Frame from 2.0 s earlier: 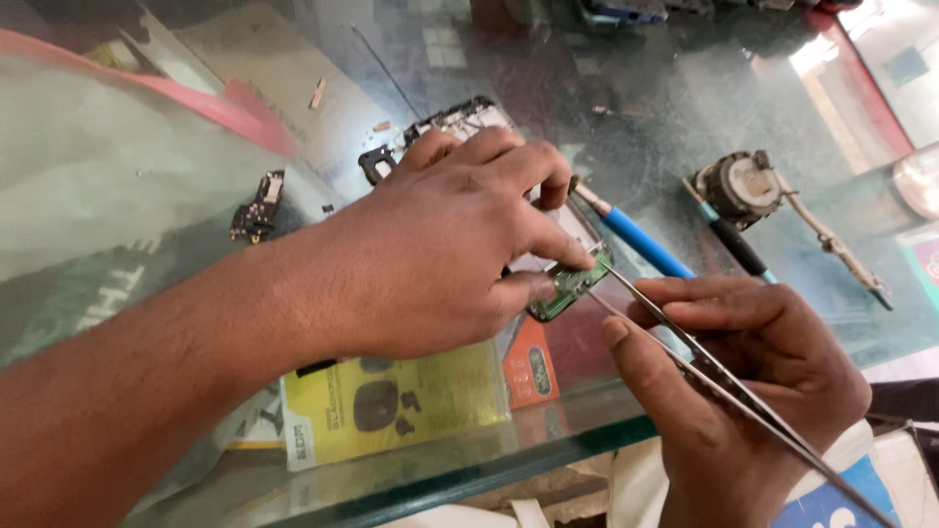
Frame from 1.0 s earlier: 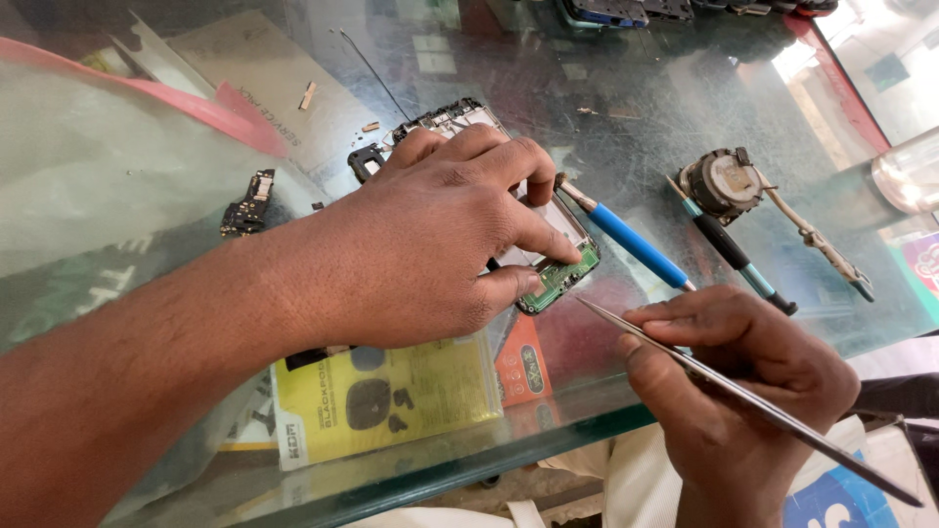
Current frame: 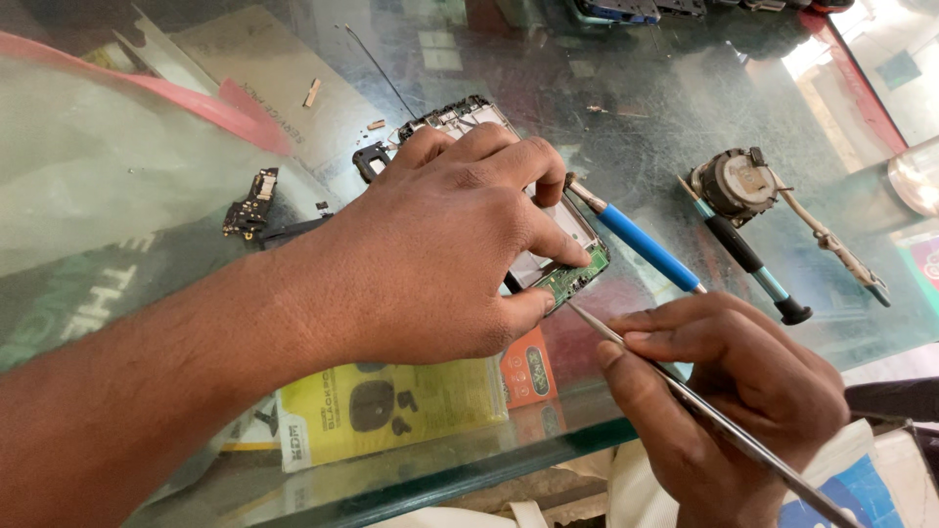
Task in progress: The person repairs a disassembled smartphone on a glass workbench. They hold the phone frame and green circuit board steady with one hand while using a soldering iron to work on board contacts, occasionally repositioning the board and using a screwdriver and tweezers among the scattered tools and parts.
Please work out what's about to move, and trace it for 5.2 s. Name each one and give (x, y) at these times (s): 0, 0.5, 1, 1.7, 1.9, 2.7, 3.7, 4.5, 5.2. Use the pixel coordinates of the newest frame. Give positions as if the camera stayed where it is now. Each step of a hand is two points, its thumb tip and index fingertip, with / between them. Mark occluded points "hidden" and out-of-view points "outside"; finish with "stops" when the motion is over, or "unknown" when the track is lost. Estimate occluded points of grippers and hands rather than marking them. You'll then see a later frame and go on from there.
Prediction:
metal tweezers: (712, 415) (754, 403) (746, 370) (801, 356) (751, 347) (735, 360) (813, 356) (642, 187) (642, 187)
black and teal screwdriver: (741, 249) (741, 249) (741, 249) (741, 249) (741, 249) (741, 249) (741, 249) (732, 231) (689, 359)
right hand: (619, 344)/(640, 338) (665, 329)/(700, 298) (669, 500)/(691, 266) (661, 301)/(697, 246) (623, 327)/(648, 270) (617, 321)/(627, 277) (717, 285)/(758, 260) (748, 251)/(764, 211) (691, 367)/(719, 335)

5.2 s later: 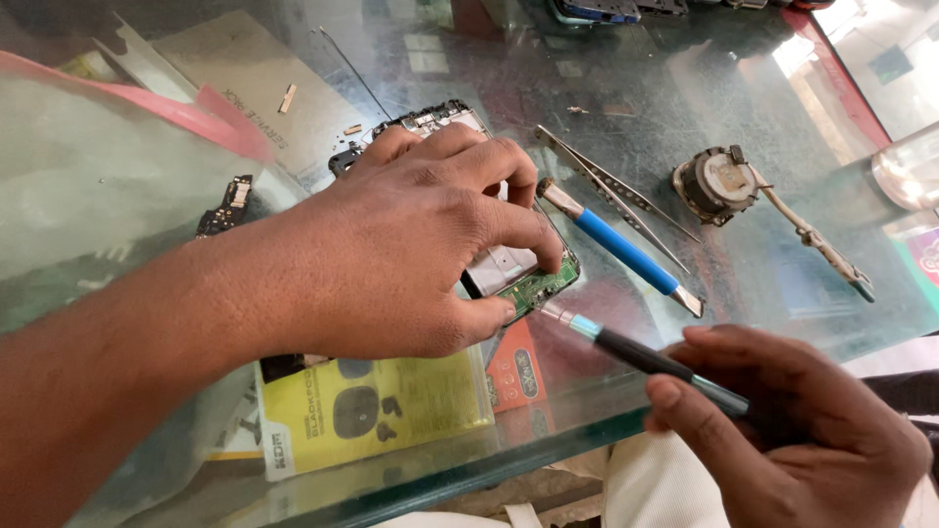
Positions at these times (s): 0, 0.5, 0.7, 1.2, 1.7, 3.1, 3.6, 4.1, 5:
black and teal screwdriver: (668, 373) (720, 399) (648, 423) (650, 401) (647, 396) (651, 401) stops
right hand: (671, 380)/(700, 346) (701, 395)/(718, 380) (611, 396)/(649, 373) (612, 368)/(641, 353) (610, 370)/(633, 355) (609, 357)/(641, 358) (616, 370)/(643, 371) (613, 368)/(643, 369) (612, 358)/(645, 359)

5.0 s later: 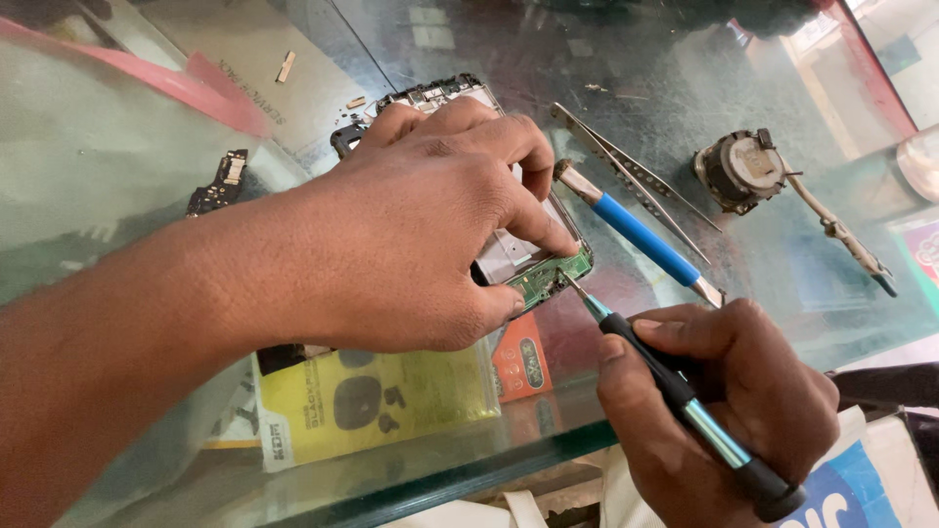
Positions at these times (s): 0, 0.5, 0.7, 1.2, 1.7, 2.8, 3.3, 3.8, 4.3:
black and teal screwdriver: (675, 390) (696, 392) (766, 397) (739, 384) (701, 390) (827, 381) (740, 401) (722, 435) (720, 433)
smartphone frame with green circuit board: (489, 192) (493, 194) (493, 196) (496, 203) (494, 202) (499, 208) stops
left hand: (503, 302)/(556, 257) (512, 301)/(568, 255) (506, 304)/(563, 259) (490, 310)/(555, 267) (495, 311)/(556, 269) (497, 316)/(558, 277) (591, 290)/(726, 237) (645, 314)/(704, 282) (508, 267)/(573, 268)
right hand: (626, 341)/(663, 342) (648, 331)/(673, 325) (704, 349)/(695, 295) (635, 339)/(645, 316) (621, 330)/(635, 308) (721, 305)/(705, 274) (651, 342)/(627, 283) (625, 370)/(642, 290) (634, 363)/(653, 334)

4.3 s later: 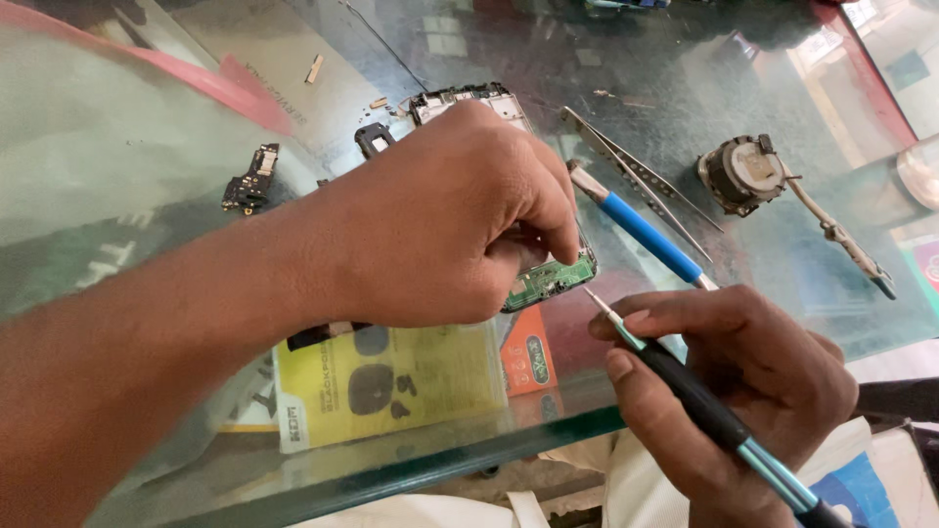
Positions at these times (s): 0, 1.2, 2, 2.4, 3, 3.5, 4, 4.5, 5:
black and teal screwdriver: (712, 415) (661, 407) (615, 415) (633, 414) (619, 407) (637, 413) (622, 409) (609, 415) (633, 409)
left hand: (513, 254)/(575, 256) (485, 271)/(555, 285) (487, 285)/(549, 286) (486, 279)/(554, 287) (495, 280)/(558, 283) (499, 285)/(550, 272) (510, 288)/(543, 275) (510, 287)/(536, 282) (511, 296)/(527, 284)
right hand: (632, 350)/(650, 323) (592, 356)/(618, 344) (558, 364)/(595, 358) (580, 361)/(621, 367) (566, 366)/(599, 353) (586, 351)/(623, 364) (566, 365)/(603, 359) (554, 362)/(585, 355) (592, 373)/(618, 346)

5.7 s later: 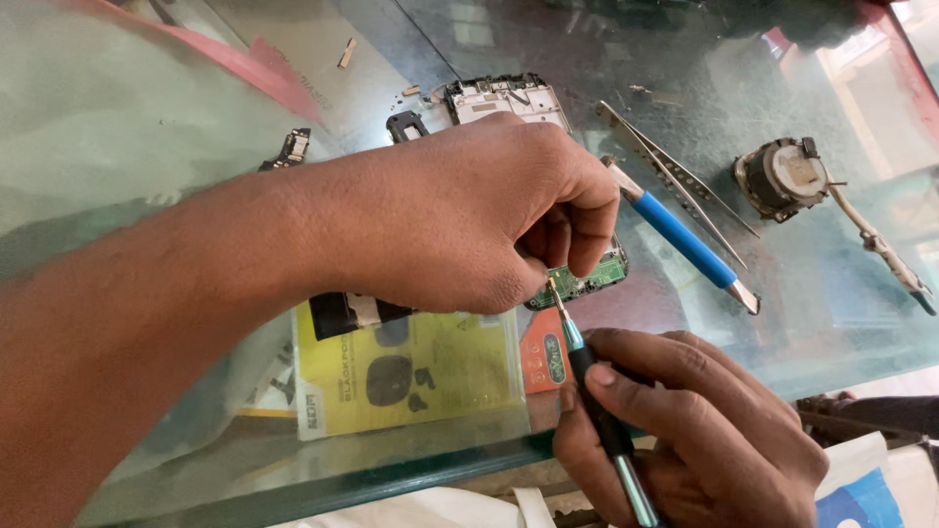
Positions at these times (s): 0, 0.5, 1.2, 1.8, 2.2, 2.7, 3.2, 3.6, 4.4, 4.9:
black and teal screwdriver: (605, 419) (608, 407) (623, 412) (601, 415) (658, 413) (638, 409) (636, 413) (669, 417) (661, 414) (655, 412)
left hand: (522, 285)/(559, 279) (530, 291)/(553, 279) (521, 280)/(560, 272) (521, 276)/(570, 274) (523, 271)/(578, 270) (527, 272)/(588, 278) (526, 270)/(587, 277) (518, 268)/(600, 277) (498, 273)/(593, 277) (497, 274)/(593, 274)
right hand: (547, 389)/(598, 367) (570, 398)/(575, 390) (585, 377)/(625, 378) (543, 423)/(564, 422) (637, 394)/(637, 362) (619, 388)/(644, 389) (619, 403)/(644, 405) (649, 376)/(679, 386) (632, 388)/(650, 381) (618, 389)/(642, 378)

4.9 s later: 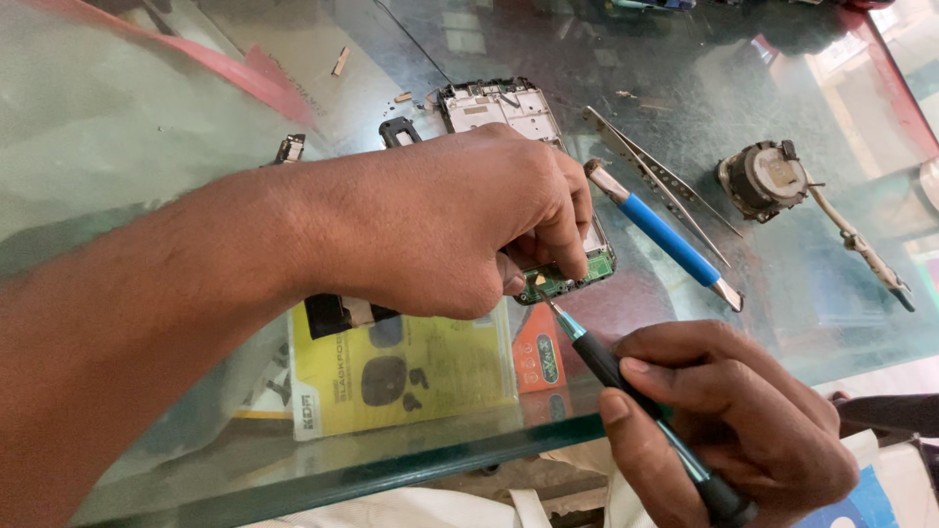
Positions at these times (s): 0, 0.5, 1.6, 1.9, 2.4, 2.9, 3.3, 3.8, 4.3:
black and teal screwdriver: (646, 411) (647, 418) (621, 411) (639, 412) (625, 418) (622, 416) (683, 465) (920, 101) (771, 72)
smartphone frame with green circuit board: (527, 191) (530, 199) (532, 200) (531, 200) (530, 201) (526, 201) (535, 214) stops
left hand: (492, 278)/(585, 277) (506, 287)/(586, 289) (507, 287)/(590, 288) (515, 291)/(590, 289) (497, 277)/(536, 294) (548, 253)/(571, 261) (576, 231)/(607, 210) (605, 161)/(642, 136) (593, 218)/(599, 196)
right hand: (610, 388)/(633, 377) (628, 384)/(652, 392) (606, 391)/(637, 407) (630, 395)/(665, 397) (616, 404)/(645, 410) (622, 415)/(651, 413) (769, 469)/(685, 377) (919, 90)/(876, 86) (776, 15)/(723, 37)

